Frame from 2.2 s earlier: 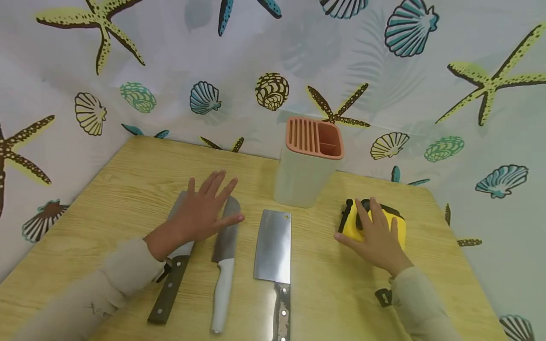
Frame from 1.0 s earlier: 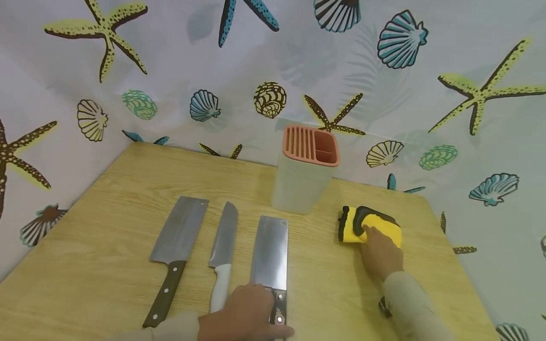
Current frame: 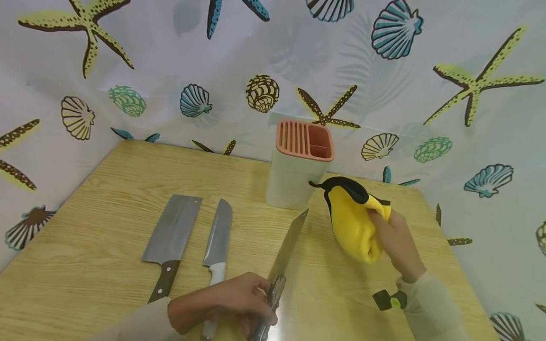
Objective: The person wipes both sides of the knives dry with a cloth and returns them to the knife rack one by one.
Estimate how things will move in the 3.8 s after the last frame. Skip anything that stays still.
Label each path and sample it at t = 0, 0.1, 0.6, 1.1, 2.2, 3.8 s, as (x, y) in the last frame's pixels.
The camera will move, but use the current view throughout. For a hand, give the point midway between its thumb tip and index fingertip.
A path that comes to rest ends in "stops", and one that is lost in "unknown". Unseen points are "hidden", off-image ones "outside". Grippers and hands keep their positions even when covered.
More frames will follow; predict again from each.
steel cleaver with patterned dark handle: (282, 262) (284, 265) (290, 249) (299, 244) (305, 261) (292, 243)
yellow cloth with black trim: (356, 219) (356, 216) (349, 217) (310, 225) (326, 199) (302, 227)
left hand: (278, 301) (280, 308) (280, 306) (292, 290) (287, 309) (286, 281)
right hand: (365, 210) (366, 208) (358, 214) (311, 230) (333, 208) (308, 226)

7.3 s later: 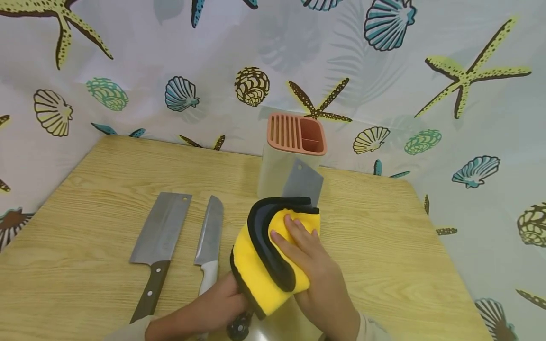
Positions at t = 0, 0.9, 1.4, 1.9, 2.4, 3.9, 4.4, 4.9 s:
steel cleaver with patterned dark handle: hidden (302, 256) (282, 233) (279, 236) (294, 255) (281, 246) (291, 243) (282, 236)
yellow cloth with black trim: (273, 253) (346, 185) (304, 231) (282, 243) (315, 194) (285, 230) (328, 188) (316, 222)
right hand: (280, 242) (359, 177) (319, 220) (295, 238) (329, 198) (286, 223) (339, 182) (333, 209)

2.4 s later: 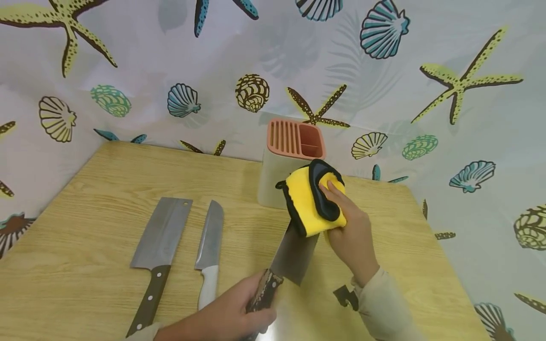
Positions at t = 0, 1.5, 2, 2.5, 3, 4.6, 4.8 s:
steel cleaver with patterned dark handle: (293, 258) (280, 248) (290, 246) (282, 239) (289, 243) hidden (291, 242)
yellow cloth with black trim: (314, 198) (284, 233) (327, 191) (314, 224) (292, 230) (290, 235) (319, 205)
left hand: (279, 299) (279, 278) (280, 296) (279, 282) (280, 279) unknown
right hand: (328, 201) (285, 226) (337, 185) (331, 211) (291, 222) (291, 229) (317, 201)

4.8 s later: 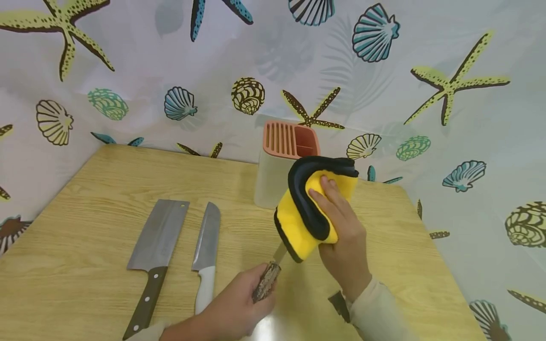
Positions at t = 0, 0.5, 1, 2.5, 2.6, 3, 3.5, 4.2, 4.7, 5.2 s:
steel cleaver with patterned dark handle: (287, 241) (291, 241) (287, 242) hidden hidden (296, 250) (303, 248) (289, 226) (293, 237) (289, 229)
yellow cloth with black trim: (314, 204) (337, 212) (282, 253) (276, 266) (288, 256) (330, 211) (310, 224) (280, 243) (298, 219) (273, 245)
right hand: (312, 200) (351, 200) (283, 245) (280, 255) (290, 243) (328, 201) unknown

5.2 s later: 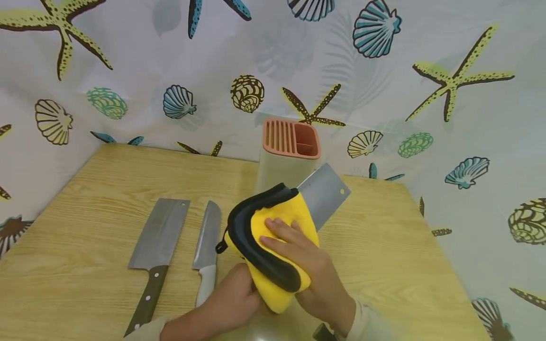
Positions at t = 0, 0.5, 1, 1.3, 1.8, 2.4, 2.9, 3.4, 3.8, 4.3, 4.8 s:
yellow cloth with black trim: (273, 244) (341, 182) (324, 222) (275, 253) (338, 195) (307, 260) (297, 236) (362, 193) (316, 243) (291, 242) (348, 194)
left hand: (280, 275) (279, 284) (277, 269) (270, 266) (280, 278) (280, 268) (278, 271) (276, 278) (279, 264) (278, 271) (274, 279)
right hand: (278, 238) (350, 177) (324, 213) (270, 248) (344, 193) (307, 239) (305, 229) (358, 181) (318, 224) (293, 229) (349, 189)

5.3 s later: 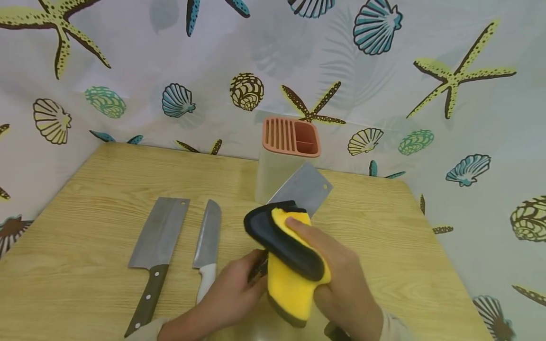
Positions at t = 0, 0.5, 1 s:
yellow cloth with black trim: (290, 258) (276, 245) (309, 204)
left hand: (277, 265) (274, 267) (275, 278)
right hand: (299, 234) (280, 227) (310, 193)

